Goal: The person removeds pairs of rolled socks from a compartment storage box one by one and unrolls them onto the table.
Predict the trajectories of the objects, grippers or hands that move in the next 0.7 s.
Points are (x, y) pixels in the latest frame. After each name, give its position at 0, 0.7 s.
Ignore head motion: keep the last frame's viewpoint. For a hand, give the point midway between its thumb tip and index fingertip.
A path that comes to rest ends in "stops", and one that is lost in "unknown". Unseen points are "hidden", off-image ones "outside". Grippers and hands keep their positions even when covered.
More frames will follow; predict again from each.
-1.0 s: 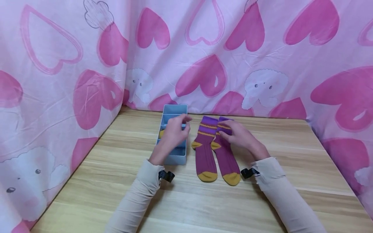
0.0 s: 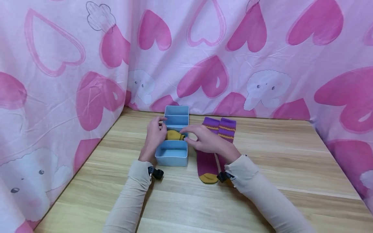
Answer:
right hand: (182, 137) (175, 137)

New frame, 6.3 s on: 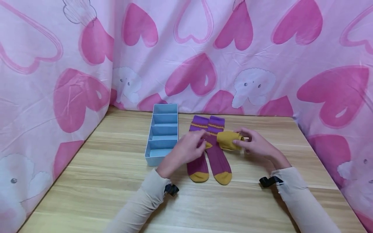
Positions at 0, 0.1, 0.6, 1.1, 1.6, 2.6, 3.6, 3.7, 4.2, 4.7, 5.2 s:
mustard yellow pair of socks with striped cuffs: (229, 140) (230, 141) (234, 143) (233, 141) (234, 144) (236, 144) (236, 146) (237, 146) (238, 148) stops
left hand: (209, 140) (214, 143) (231, 155) (233, 155) (234, 162) (238, 165) (239, 165) (239, 165) (240, 167) (240, 168) (241, 170)
right hand: (234, 139) (236, 140) (238, 141) (236, 142) (237, 140) (237, 141) (240, 142) (240, 141) (240, 138) (240, 140) (242, 137)

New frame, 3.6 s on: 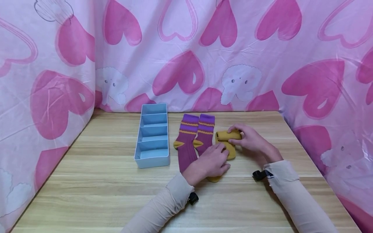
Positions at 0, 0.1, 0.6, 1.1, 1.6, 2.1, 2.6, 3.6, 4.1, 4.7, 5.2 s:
mustard yellow pair of socks with striped cuffs: (227, 142) (227, 142) (229, 144) (229, 144) (229, 146) (231, 148) stops
left hand: (229, 161) (230, 161) (231, 163) (231, 163) (232, 166) (234, 169) (234, 171) (234, 174) (234, 175) stops
right hand: (230, 138) (230, 137) (230, 135) (230, 136) (232, 133) (232, 135) (233, 133) (232, 130) (233, 130) (232, 129) (231, 124)

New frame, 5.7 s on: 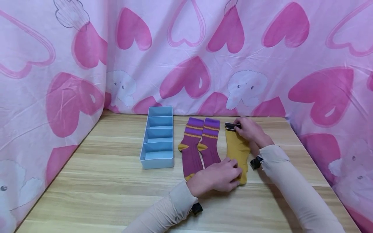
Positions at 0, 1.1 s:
left hand: (240, 184) (238, 172)

